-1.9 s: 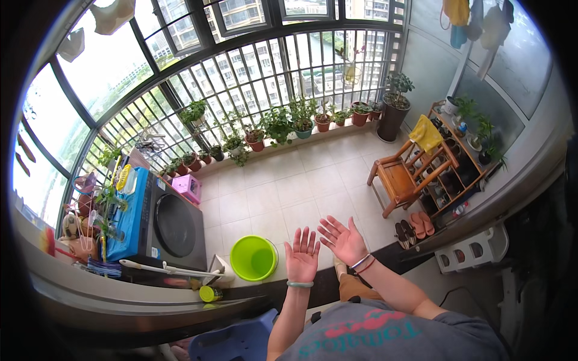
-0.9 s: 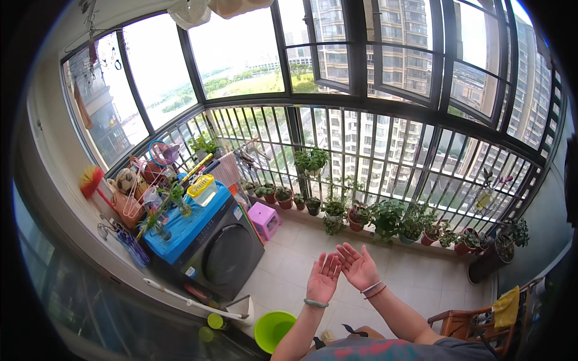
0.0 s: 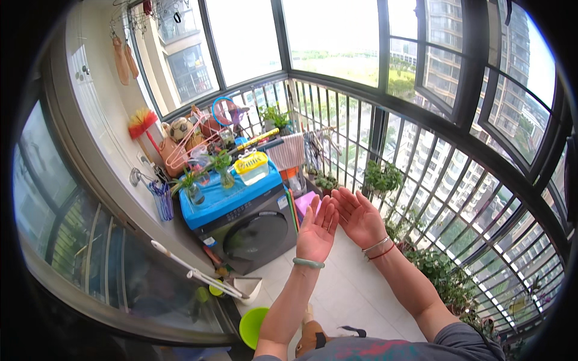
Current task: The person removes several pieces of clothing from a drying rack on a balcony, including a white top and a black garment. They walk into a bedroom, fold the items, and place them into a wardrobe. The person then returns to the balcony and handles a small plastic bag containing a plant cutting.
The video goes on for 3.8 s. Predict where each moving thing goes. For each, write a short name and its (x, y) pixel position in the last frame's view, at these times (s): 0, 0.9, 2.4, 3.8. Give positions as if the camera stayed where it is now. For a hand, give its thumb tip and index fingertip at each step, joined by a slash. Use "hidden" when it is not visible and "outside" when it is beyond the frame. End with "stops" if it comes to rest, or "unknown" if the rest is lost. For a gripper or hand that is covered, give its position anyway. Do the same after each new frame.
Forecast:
cream bra top: outside outside outside (411, 10)
left hand: (307, 207)/(316, 196) outside outside outside
right hand: (359, 191)/(340, 188) outside outside outside

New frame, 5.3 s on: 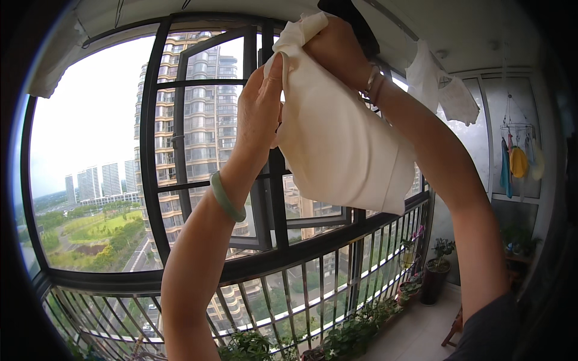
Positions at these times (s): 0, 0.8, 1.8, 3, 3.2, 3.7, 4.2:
cream bra top: (341, 140) (329, 178) (325, 185) (350, 224) (348, 221) (353, 222) (343, 227)
black camisole: (354, 23) (379, 36) (389, 145) (363, 254) (374, 243) (371, 248) (358, 255)
wooden clip hanger: hidden (345, 12) (376, 98) (393, 201) (394, 190) (394, 203) (392, 210)
left hand: (283, 63)/(289, 75) (326, 128)/(323, 125) (314, 141)/(321, 139) (377, 195)/(371, 197) (376, 189)/(371, 190) (377, 193)/(371, 188) (375, 206)/(365, 197)
right hand: (291, 35)/(298, 36) outside (408, 95)/(402, 108) (406, 195)/(401, 186) (414, 176)/(401, 178) (380, 193)/(380, 189) (374, 198)/(379, 199)

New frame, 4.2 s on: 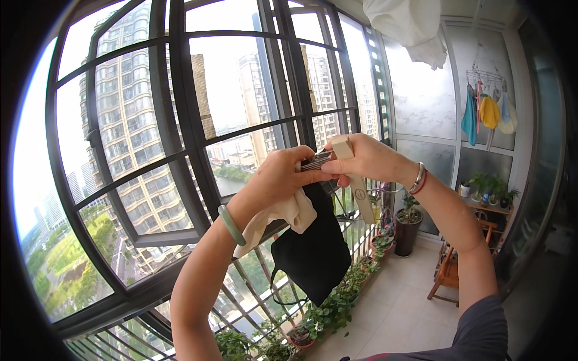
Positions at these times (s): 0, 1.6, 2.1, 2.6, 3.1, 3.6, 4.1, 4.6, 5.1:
cream bra top: (284, 215) (233, 140) (254, 80) (245, 80) (286, 114) (330, 141) (356, 133) (361, 133) (370, 146)
black camisole: (314, 248) (279, 185) (310, 141) (319, 121) (358, 163) (365, 166) (382, 161) (383, 161) (388, 170)
wooden clip hanger: (355, 180) outside outside outside hidden hidden hidden hidden hidden
white underwear on a wire hanger: (397, 18) (397, 18) (397, 18) (397, 18) outside (380, 19) (369, 30) hidden hidden
left hand: (327, 178)/(312, 165) (209, 36)/(221, 47) outside outside (281, 14)/(274, 9) (334, 67)/(324, 61) (365, 73)/(352, 65) (373, 82)/(362, 71) (372, 95)/(366, 91)
right hand: (324, 168)/(333, 167) outside outside unknown

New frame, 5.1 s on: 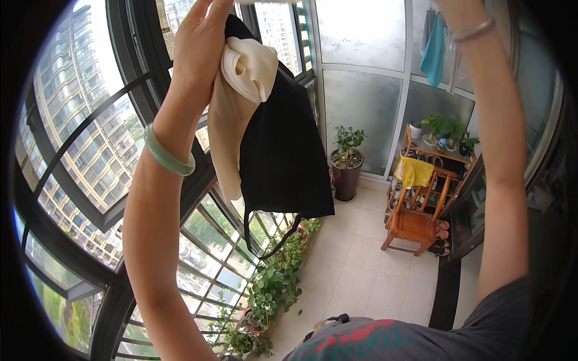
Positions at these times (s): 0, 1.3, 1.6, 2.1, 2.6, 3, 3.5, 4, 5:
cream bra top: (237, 108) (349, 68) (349, 50) (343, 38) (339, 38) (343, 42) (357, 50) (375, 83) (487, 224)
black camisole: (284, 153) (372, 86) (359, 71) (360, 57) (354, 52) (356, 56) (369, 62) (387, 98) (513, 234)
white underwear on a wire hanger: hidden (368, 20) (358, 7) outside outside outside outside hidden hidden
left hand: outside (355, 23)/(347, 23) (355, 13)/(347, 11) (350, 5)/(341, 3) (343, 6)/(334, 2) (348, 11)/(339, 8) (356, 21)/(355, 21) (378, 51)/(382, 55) (506, 226)/(506, 229)

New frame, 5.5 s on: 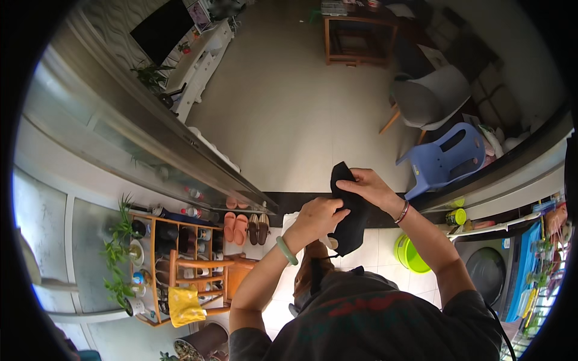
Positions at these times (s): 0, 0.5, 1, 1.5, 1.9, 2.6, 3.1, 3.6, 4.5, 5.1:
cream bra top: (323, 240) (291, 144) (302, 59) (295, 34) (284, 11) outside outside outside outside outside
black camisole: (348, 212) (319, 88) (332, 45) (326, 26) (299, 7) outside outside outside outside outside
left hand: (350, 209)/(330, 210) (301, 104)/(306, 120) (298, 34)/(307, 44) (273, 26)/(279, 25) (265, 10)/(272, 16) outside outside outside outside outside
right hand: (340, 179)/(357, 185) (336, 73)/(332, 77) (337, 36)/(337, 42) (303, 28)/(303, 31) outside/(290, 5) outside outside outside outside outside

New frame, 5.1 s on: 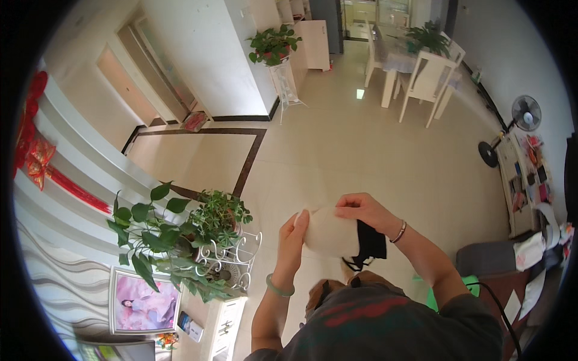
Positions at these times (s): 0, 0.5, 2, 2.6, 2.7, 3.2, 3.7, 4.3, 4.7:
cream bra top: (331, 231) (245, 143) (155, 104) (132, 112) (128, 117) (115, 130) (113, 126) (104, 130) (101, 130)
black camisole: (370, 242) (271, 139) (163, 99) (137, 107) (134, 110) (124, 122) (117, 126) (108, 127) (104, 129)
left hand: (301, 213)/(313, 222) (218, 138)/(232, 143) (152, 126)/(152, 124) (132, 115)/(133, 117) (129, 119)/(132, 121) (110, 130)/(112, 131) (109, 125)/(111, 126) (101, 135)/(104, 135) (98, 130)/(102, 130)
right hand: (336, 211)/(335, 214) (253, 130)/(250, 130) (157, 88)/(156, 92) (130, 106)/(129, 110) (126, 110)/(126, 114) (120, 120)/(121, 124) (114, 123)/(114, 127) (104, 128)/(105, 130) (102, 126)/(102, 128)

